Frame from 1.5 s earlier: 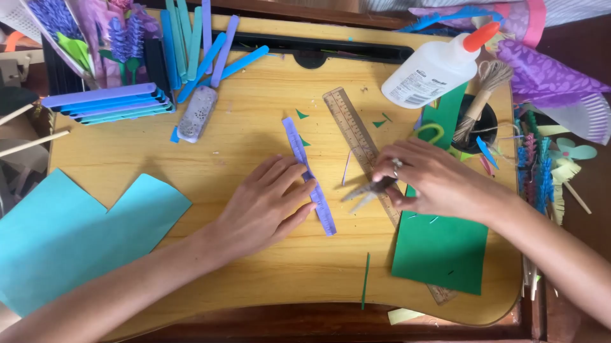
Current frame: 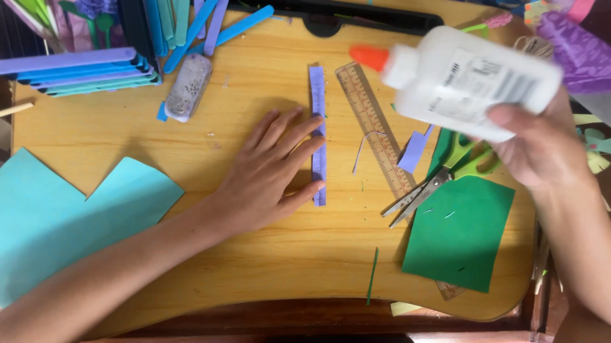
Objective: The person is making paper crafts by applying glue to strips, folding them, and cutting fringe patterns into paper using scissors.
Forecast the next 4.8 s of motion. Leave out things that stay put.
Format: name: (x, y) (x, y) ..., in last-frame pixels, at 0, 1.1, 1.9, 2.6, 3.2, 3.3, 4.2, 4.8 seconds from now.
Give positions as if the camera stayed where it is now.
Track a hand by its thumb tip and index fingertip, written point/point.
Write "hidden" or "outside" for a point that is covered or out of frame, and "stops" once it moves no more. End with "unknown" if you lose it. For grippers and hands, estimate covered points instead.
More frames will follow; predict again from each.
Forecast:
white glue bottle with orange cap: (468, 84) (404, 140) (400, 145) (401, 148) (407, 129) (407, 125) (407, 84) (408, 55)
left hand: (326, 184)/(323, 144) (328, 197)/(329, 156) (328, 202)/(329, 156) (327, 201)/(330, 157) (327, 202)/(325, 139) (328, 203)/(324, 140) (327, 200)/(319, 134) (327, 199)/(321, 133)
right hand: (488, 118)/(480, 49) (387, 173)/(393, 131) (380, 176)/(382, 136) (374, 180)/(376, 143) (382, 161)/(390, 120) (381, 154)/(393, 128) (381, 111)/(405, 75) (383, 80)/(418, 36)

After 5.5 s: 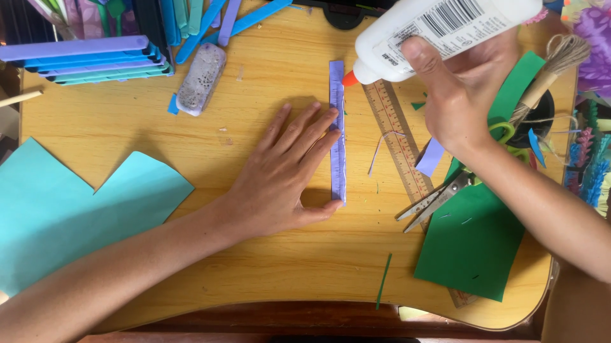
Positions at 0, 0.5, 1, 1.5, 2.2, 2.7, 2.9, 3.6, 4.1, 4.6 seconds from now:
white glue bottle with orange cap: (441, 29) (427, 14) (462, 54) (499, 54) (501, 61) stops
long purple paper strip: (338, 132) (338, 132) (337, 135) (338, 137) (338, 137) (339, 138) (338, 137) (335, 212) (327, 227) (341, 224)
left hand: (343, 202)/(338, 134) (343, 203)/(339, 134) (342, 205)/(340, 136) (329, 165)/(330, 122) (316, 158)/(325, 130) (304, 144)/(317, 124) (299, 140)/(315, 124) (336, 197)/(337, 227) (343, 215)/(357, 221) (346, 221)/(362, 222)
right hand: (412, 40)/(451, 15) (408, 14)/outside (427, 44)/(438, 38) (460, 59)/(450, 69) (427, 91)/(418, 91) (344, 107)/(333, 100) (341, 100)/(349, 108) (355, 202)/(345, 201) (367, 216)/(359, 187) (400, 233)/(391, 154)

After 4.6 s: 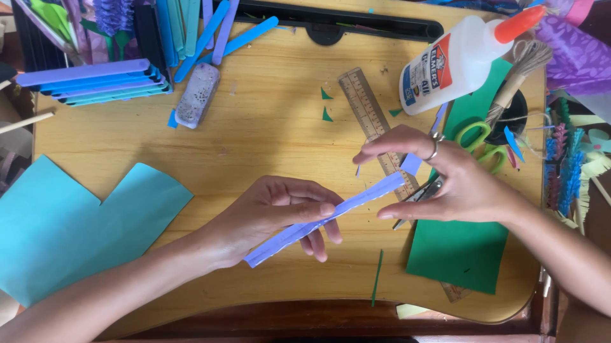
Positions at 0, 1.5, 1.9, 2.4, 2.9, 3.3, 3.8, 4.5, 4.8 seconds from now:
long purple paper strip: (327, 216) (339, 211) (338, 204) (337, 202) (337, 201) (338, 201) (334, 207) (336, 208) (335, 216)
left hand: (329, 211)/(346, 214) (347, 234)/(349, 212) (339, 218)/(343, 215) (336, 212)/(339, 218) (332, 210)/(338, 213) (332, 209)/(336, 212) (338, 214)/(336, 215) (336, 213)/(334, 220) (347, 228)/(340, 212)
right hand: (382, 222)/(367, 150) (353, 209)/(348, 193) (345, 205)/(340, 191) (341, 212)/(342, 200) (340, 207)/(343, 202) (347, 208)/(348, 194) (345, 211)/(347, 201) (351, 200)/(353, 191) (348, 208)/(347, 195)

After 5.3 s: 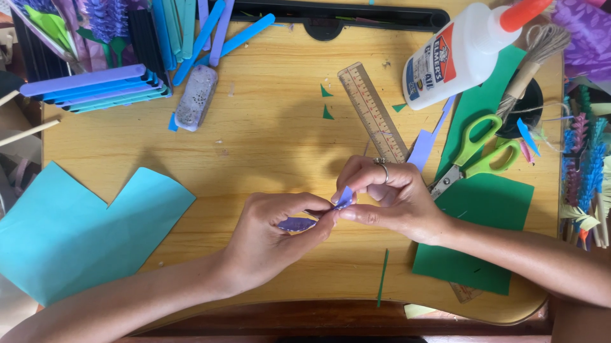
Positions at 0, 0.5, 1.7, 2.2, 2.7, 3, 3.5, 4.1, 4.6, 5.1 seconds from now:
long purple paper strip: (329, 212) (332, 215) (339, 201) (341, 209) (339, 205) (331, 183) (327, 187) (333, 195) stops
left hand: (336, 218)/(337, 220) (338, 219)/(334, 225) (339, 216)/(344, 216) (343, 225)/(348, 219) (342, 219)/(340, 219) (328, 200)/(329, 195) (326, 201)/(328, 187) (334, 205)/(336, 194) (332, 204)/(333, 196) (331, 202)/(333, 195)
right hand: (348, 215)/(345, 198) (349, 208)/(348, 196) (347, 197)/(346, 135) (360, 182)/(367, 126) (367, 178)/(373, 122) (371, 180)/(372, 115) (342, 211)/(344, 144) (339, 208)/(338, 152) (337, 209)/(337, 154) (336, 210)/(336, 157)

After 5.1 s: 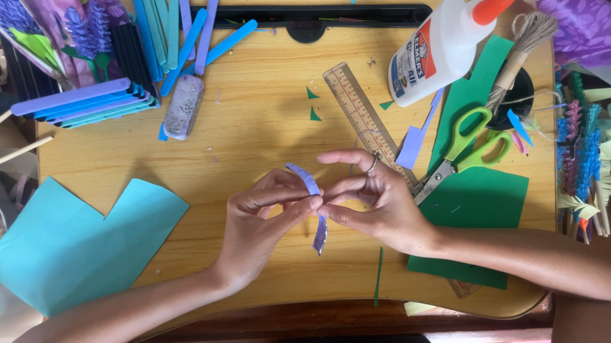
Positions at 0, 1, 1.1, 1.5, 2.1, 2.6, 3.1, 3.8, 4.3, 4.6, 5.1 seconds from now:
long purple paper strip: (318, 198) (318, 199) (315, 199) (311, 197) (312, 194) (315, 195) (304, 188) (305, 189) (303, 188) (297, 185) (295, 184)
left hand: (316, 205)/(318, 198) (321, 211)/(316, 184) (318, 207)/(314, 185) (310, 202)/(302, 178) (313, 202)/(305, 179) (309, 201)/(310, 184) (310, 200)/(299, 175) (312, 203)/(301, 176) (314, 206)/(297, 169) (307, 201)/(291, 167) (309, 201)/(290, 168)

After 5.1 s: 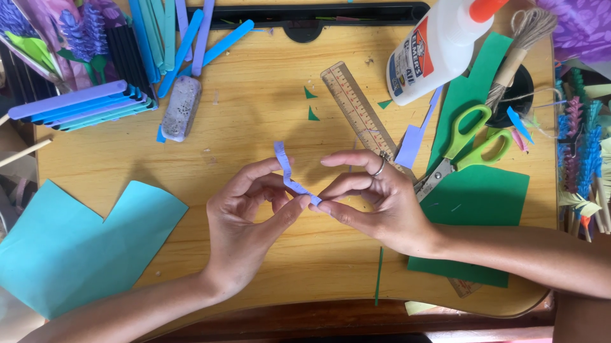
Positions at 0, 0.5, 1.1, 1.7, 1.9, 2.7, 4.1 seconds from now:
long purple paper strip: (292, 184) (291, 182) (284, 178) (280, 177) (279, 175) (292, 137) (294, 134)
left hand: (306, 202)/(287, 169) (304, 199)/(286, 169) (298, 194)/(278, 163) (294, 191)/(272, 161) (293, 190)/(270, 159) (278, 158)/(275, 119) (286, 179)/(304, 163)
right hand: (322, 210)/(324, 162) (323, 210)/(324, 163) (324, 209)/(325, 160) (323, 207)/(323, 163) (322, 206)/(323, 162) (339, 189)/(327, 149) (366, 219)/(335, 184)

